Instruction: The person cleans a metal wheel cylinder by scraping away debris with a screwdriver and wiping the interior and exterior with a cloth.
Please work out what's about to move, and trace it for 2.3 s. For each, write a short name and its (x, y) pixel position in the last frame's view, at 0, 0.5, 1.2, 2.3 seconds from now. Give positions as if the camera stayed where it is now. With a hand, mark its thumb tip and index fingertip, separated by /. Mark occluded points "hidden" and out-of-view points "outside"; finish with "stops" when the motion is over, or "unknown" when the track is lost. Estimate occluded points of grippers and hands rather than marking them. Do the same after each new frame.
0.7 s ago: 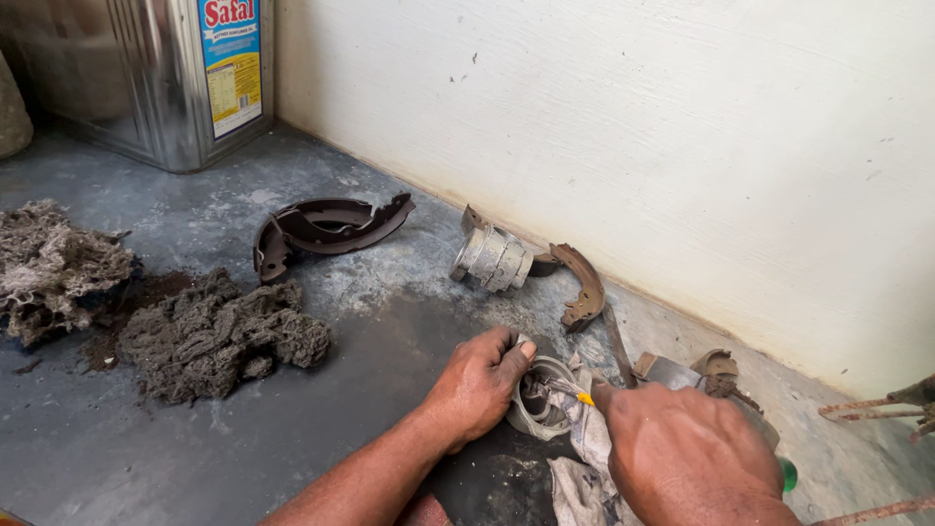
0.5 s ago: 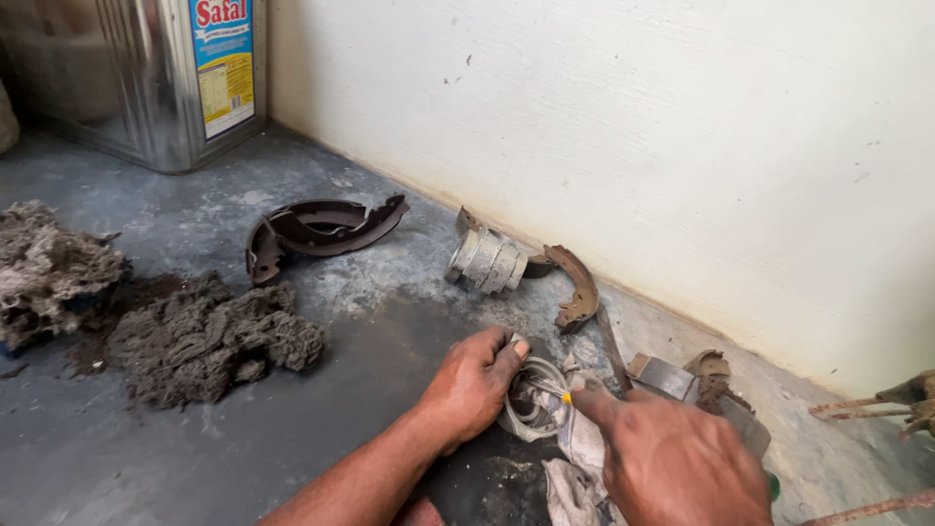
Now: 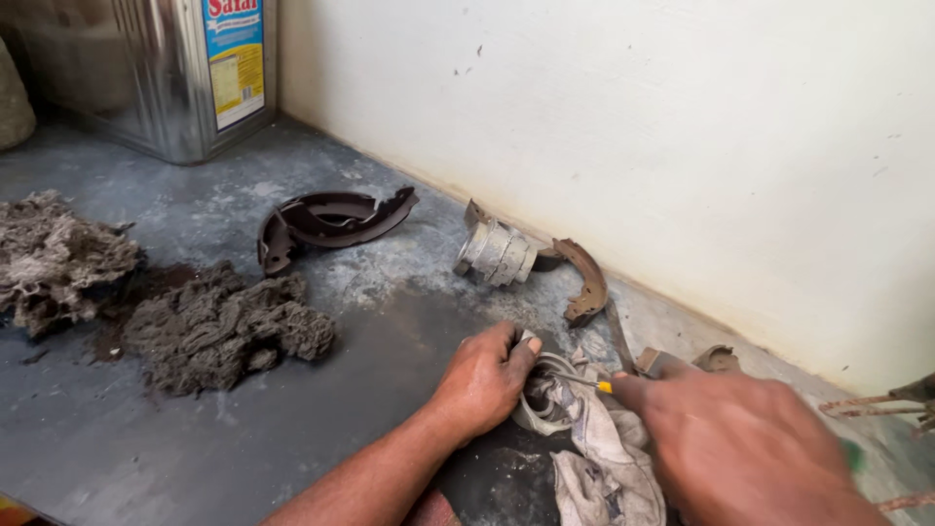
screwdriver with yellow and green handle: (605, 387) (605, 400) (604, 406) (595, 409)
round metal wheel cylinder: (545, 392) (552, 396) (543, 399) (553, 409)
dirty white cloth: (605, 457) (605, 462) (586, 469) (597, 473)
left hand: (535, 344)/(516, 349) (538, 346)/(522, 349) (537, 351)/(520, 357) (548, 362)/(521, 368)
right hand: (678, 415)/(632, 390) (668, 429)/(627, 398) (618, 431)/(585, 397) (646, 442)/(629, 427)

